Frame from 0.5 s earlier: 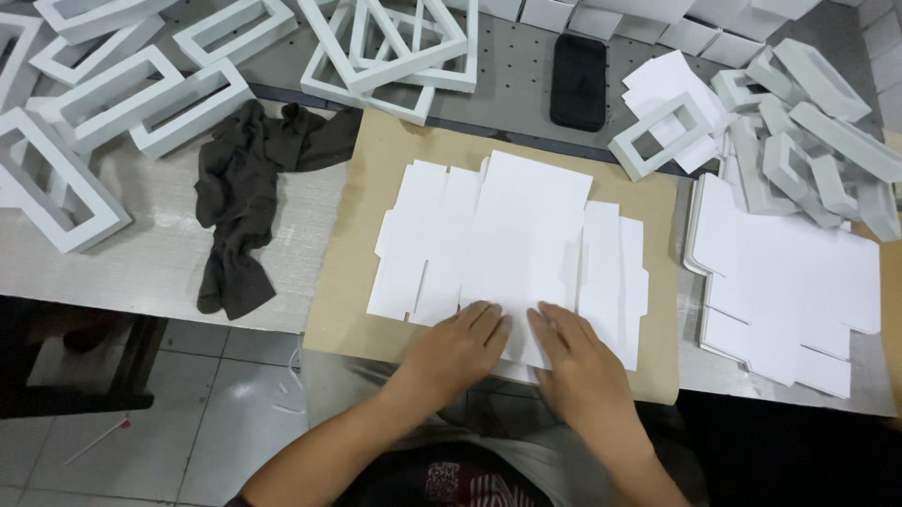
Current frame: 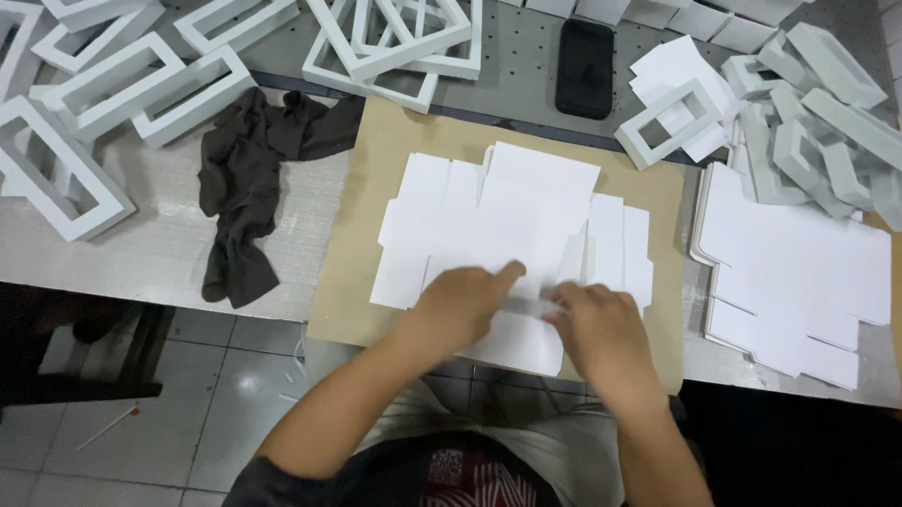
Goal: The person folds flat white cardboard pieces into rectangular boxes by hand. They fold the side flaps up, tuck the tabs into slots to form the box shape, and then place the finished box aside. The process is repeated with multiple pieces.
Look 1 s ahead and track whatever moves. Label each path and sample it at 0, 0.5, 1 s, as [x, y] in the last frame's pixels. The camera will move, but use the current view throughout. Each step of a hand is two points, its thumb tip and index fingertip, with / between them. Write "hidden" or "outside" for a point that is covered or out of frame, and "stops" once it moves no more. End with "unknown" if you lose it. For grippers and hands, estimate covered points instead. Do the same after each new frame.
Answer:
left hand: [477, 312]/[512, 275] [492, 291]/[510, 262] [524, 289]/[519, 256]
right hand: [550, 315]/[552, 300] [555, 329]/[570, 310] [553, 333]/[576, 280]

